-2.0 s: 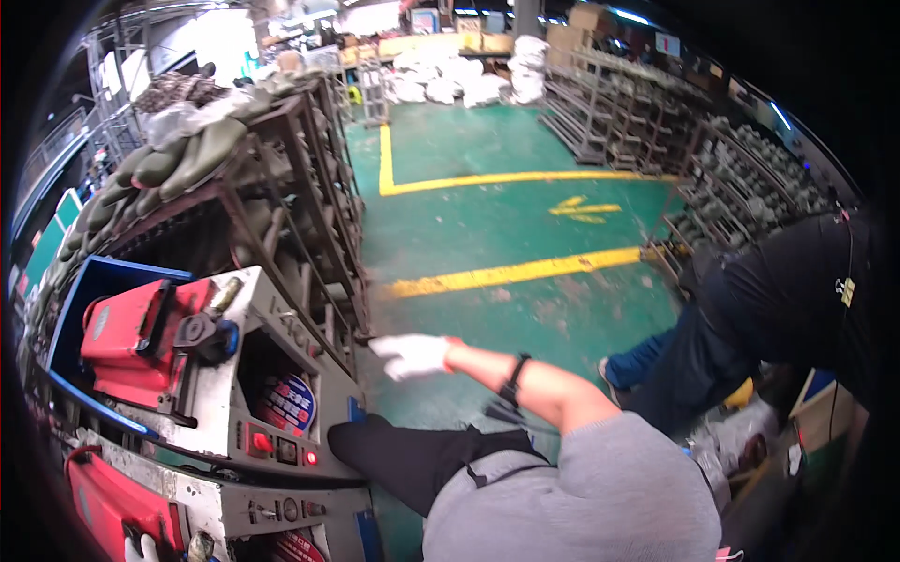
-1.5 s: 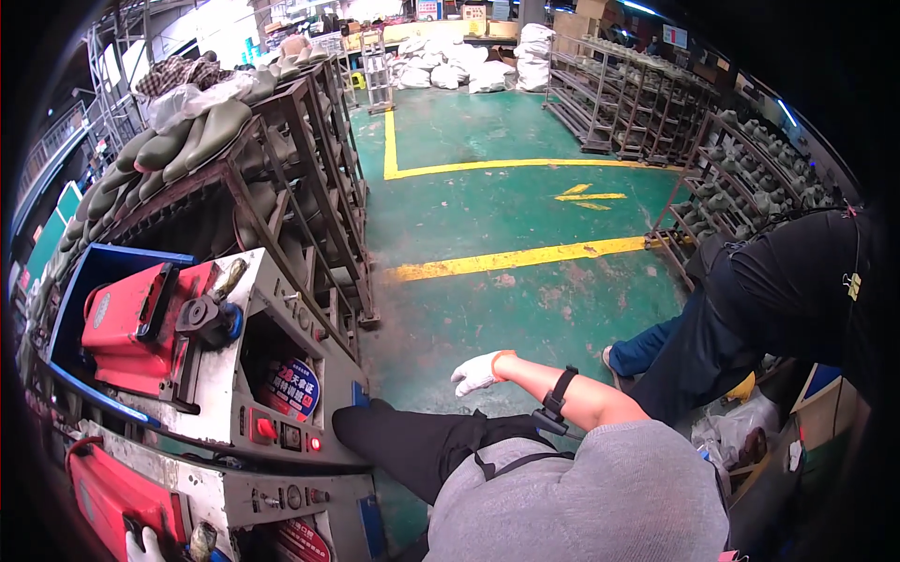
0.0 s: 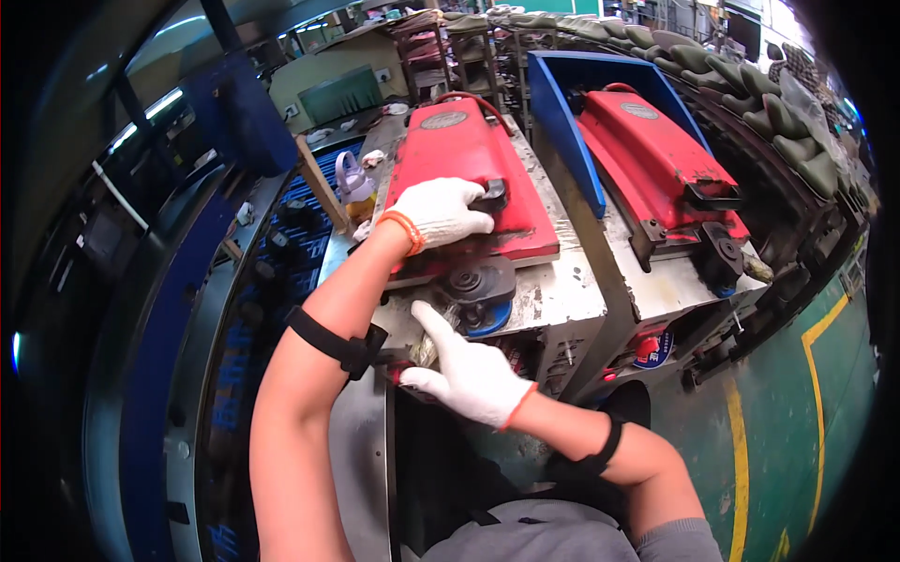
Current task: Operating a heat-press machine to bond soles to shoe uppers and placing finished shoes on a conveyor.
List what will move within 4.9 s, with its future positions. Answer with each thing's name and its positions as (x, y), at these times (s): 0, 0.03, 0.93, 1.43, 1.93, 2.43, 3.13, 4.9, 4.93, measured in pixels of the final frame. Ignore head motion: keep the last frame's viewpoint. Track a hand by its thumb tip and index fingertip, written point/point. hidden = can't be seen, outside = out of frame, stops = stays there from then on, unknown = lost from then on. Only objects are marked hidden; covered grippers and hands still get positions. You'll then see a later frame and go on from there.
red press lid with black handle: (461, 171) (461, 170) (451, 49) (451, 49) (451, 49) (451, 49) (451, 49) (462, 175) (463, 175)
black shoe on green last: hidden hidden hidden (332, 294) (252, 314) (241, 340) hidden hidden hidden
black shoe on green last: hidden hidden hidden (223, 440) (223, 440) (219, 445) (267, 353) hidden hidden
left hand: (487, 223)/(471, 216) (481, 221)/(467, 209) (421, 159)/(375, 94) (292, 314)/(323, 273) (254, 335)/(223, 333) (223, 416)/(221, 453) (256, 397)/(277, 360) (500, 225)/(476, 232) (501, 226)/(478, 229)
right hand: (413, 374)/(423, 309) (415, 376)/(421, 309) (437, 212)/(449, 186) (388, 292)/(383, 245) (613, 181)/(598, 147) (614, 224)/(598, 192) (393, 339)/(389, 288) (451, 339)/(421, 335) (452, 332)/(419, 325)

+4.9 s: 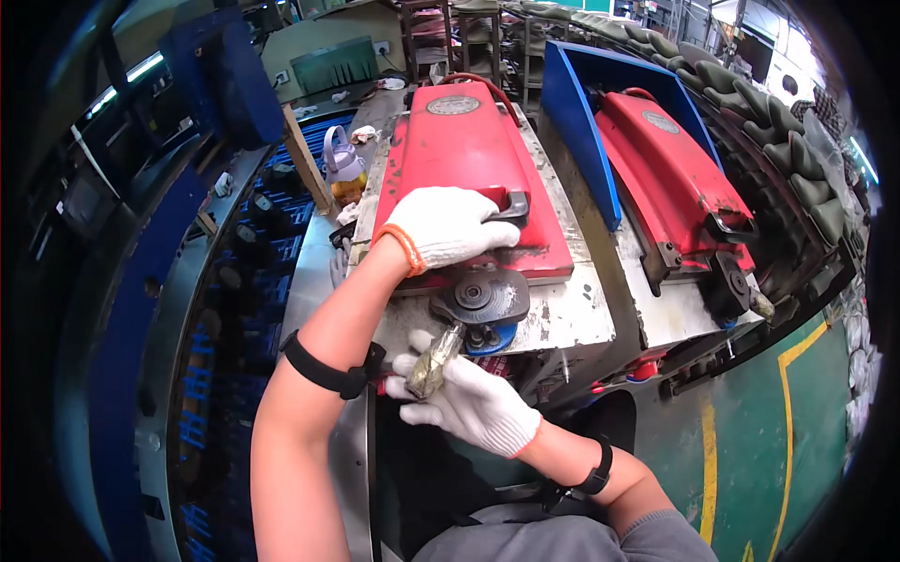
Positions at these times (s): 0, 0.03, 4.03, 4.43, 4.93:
cam latch with tape-wrapped lever: (461, 323) (461, 324) (499, 307) stops
cam latch with tape-wrapped lever: (740, 288) (740, 288) hidden hidden (721, 280)
left hand: (515, 234)/(483, 235) (516, 235)/(485, 232) (321, 538)/(296, 534) (353, 374)/(322, 343) (711, 255)/(723, 216)

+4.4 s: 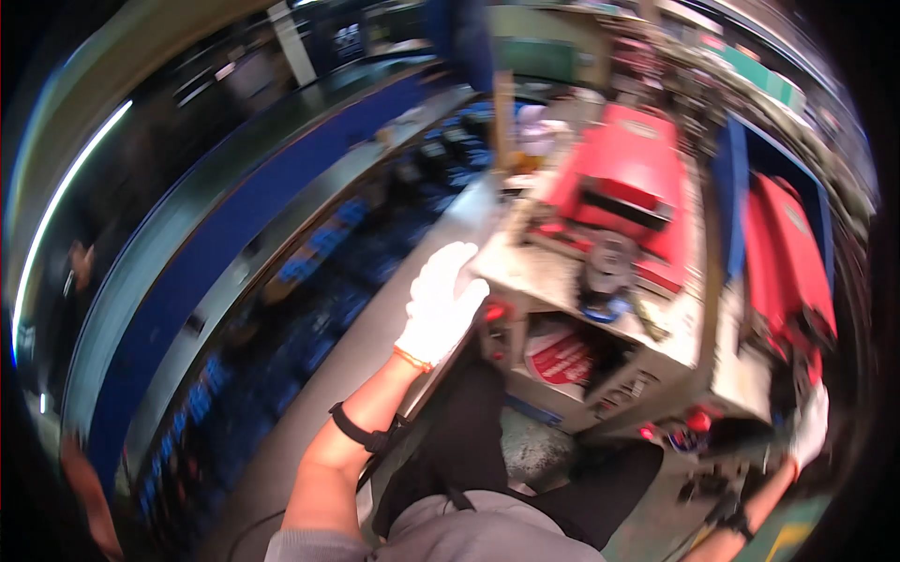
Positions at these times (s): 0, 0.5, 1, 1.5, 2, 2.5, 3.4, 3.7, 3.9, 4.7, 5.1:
red press lid with black handle: (787, 267) (788, 265) (787, 266) (848, 230) (842, 203) (861, 203) (783, 160) stops
black shoe on green last: hidden hidden hidden (793, 299) (790, 291) (791, 291) (454, 232) (371, 227) (354, 217) (354, 228) (354, 228)
black shoe on green last: hidden hidden hidden hidden hidden hidden (294, 282) (294, 282) (294, 282) (289, 287) (342, 290)
left hand: (480, 287)/(469, 251) (790, 343)/(811, 314) (800, 336)/(826, 322) (830, 243)/(846, 213) unknown
right hand: (814, 394)/(819, 383) (811, 382)/(804, 398) (760, 425)/(778, 405) (805, 343)/(809, 337) (788, 306)/(805, 274) (810, 272)/(801, 284) (679, 344)/(680, 298) (747, 366)/(747, 340) (758, 369)/(760, 347) (736, 365)/(737, 342) (695, 352)/(689, 327)

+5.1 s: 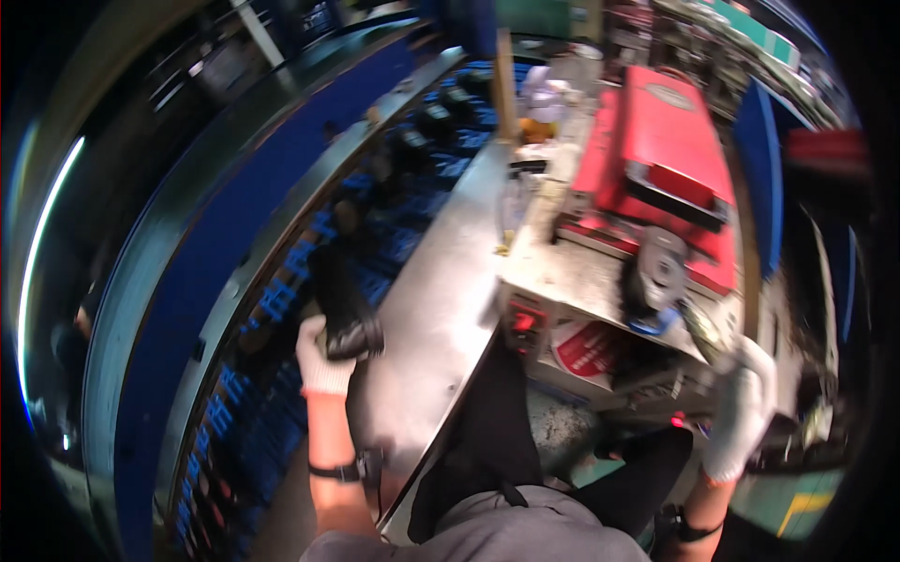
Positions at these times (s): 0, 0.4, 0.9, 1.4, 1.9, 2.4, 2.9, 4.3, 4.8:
red press lid with black handle: (830, 155) (830, 155) (830, 155) (834, 163) (836, 252) (792, 238) (800, 236) (821, 258) (821, 258)
cam latch with tape-wrapped lever: (818, 405) (818, 405) (818, 405) (818, 405) (818, 405) (846, 399) hidden hidden hidden
black shoe on green last: (345, 302) (706, 286) (824, 292) (801, 268) hidden hidden hidden hidden hidden
left hand: (317, 319)/(334, 303) (621, 354)/(646, 272) unknown
right hand: (745, 370)/(739, 340) (671, 422)/(730, 297) (829, 282)/(836, 259) (795, 274)/(808, 246) (825, 380)/(840, 342) (788, 431)/(801, 411) (840, 373)/(855, 353) (830, 343)/(838, 327) (835, 350)/(844, 330)

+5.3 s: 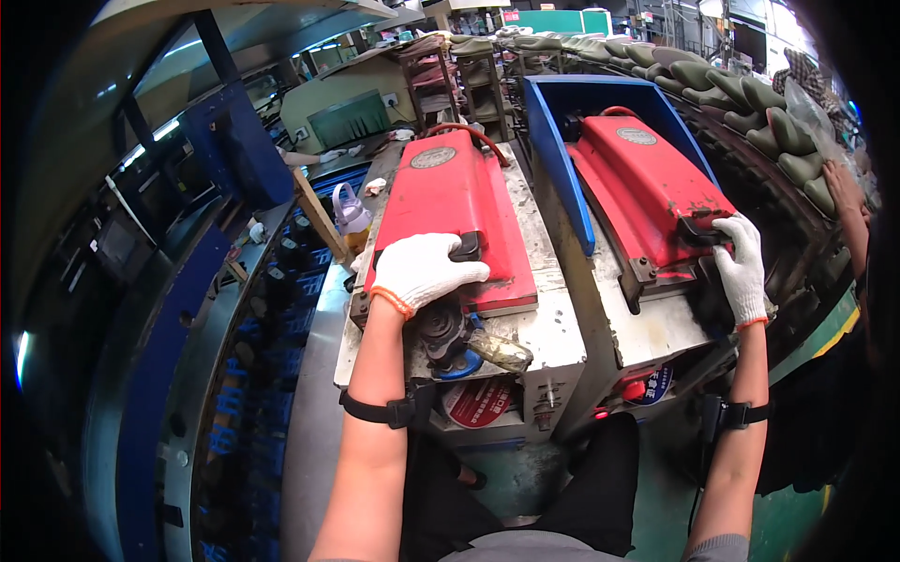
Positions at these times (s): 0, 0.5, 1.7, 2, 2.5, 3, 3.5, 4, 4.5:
red press lid with black handle: (447, 211) (447, 211) (447, 211) (447, 211) (460, 209) (444, 207) (410, 120) stops
cam latch with tape-wrapped lever: (467, 337) (467, 337) (447, 326) (439, 330) (439, 346) stops
black shoe on green last: hidden hidden hidden hidden hidden hidden (438, 235) (445, 232) (294, 370)
left hand: (487, 272)/(453, 264) (477, 272)/(457, 264) (471, 270)/(451, 261) (472, 268)/(449, 259) (473, 267)/(452, 259) (453, 235)/(446, 208) (412, 94)/(395, 44) (361, 260)/(364, 243) (263, 387)/(281, 357)
right hand: (723, 252)/(720, 226) (711, 251)/(712, 229) (461, 349)/(455, 295) (464, 344)/(453, 291) (436, 351)/(428, 307) (429, 401)/(418, 361) (426, 251)/(440, 200) (457, 193)/(453, 194) (365, 366)/(367, 277)

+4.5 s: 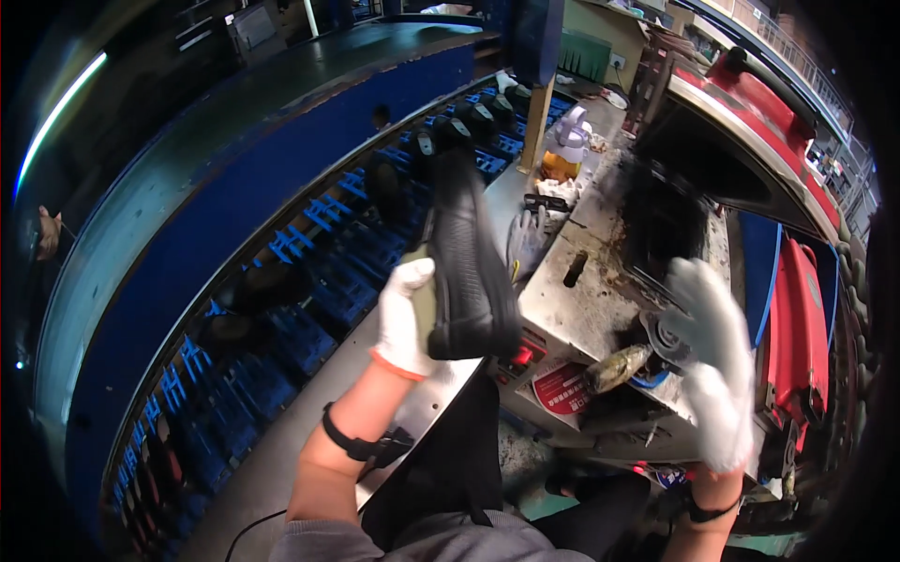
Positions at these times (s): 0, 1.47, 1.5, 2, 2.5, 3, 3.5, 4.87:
red press lid with black handle: (745, 148) (745, 148) (745, 148) (745, 148) (745, 148) (749, 150) (703, 226) (676, 226)
black shoe on green last: (464, 260) (362, 205) (362, 205) (362, 205) hidden hidden hidden hidden
black shoe on green last: (264, 284) (278, 287) (278, 288) (564, 255) (702, 226) (691, 227) hidden hidden
left hand: (429, 261)/(467, 238) (264, 267)/(269, 272) (264, 274)/(278, 270) (503, 244)/(558, 230) (737, 163)/(732, 93) (781, 112)/(769, 86) (749, 255)/(716, 249) unknown
right hand: (691, 367)/(696, 266) (729, 364)/(726, 332) (727, 359)/(723, 330) (627, 262)/(598, 243) (693, 202)/(699, 193) (648, 215)/(672, 210) (665, 385)/(643, 389) unknown

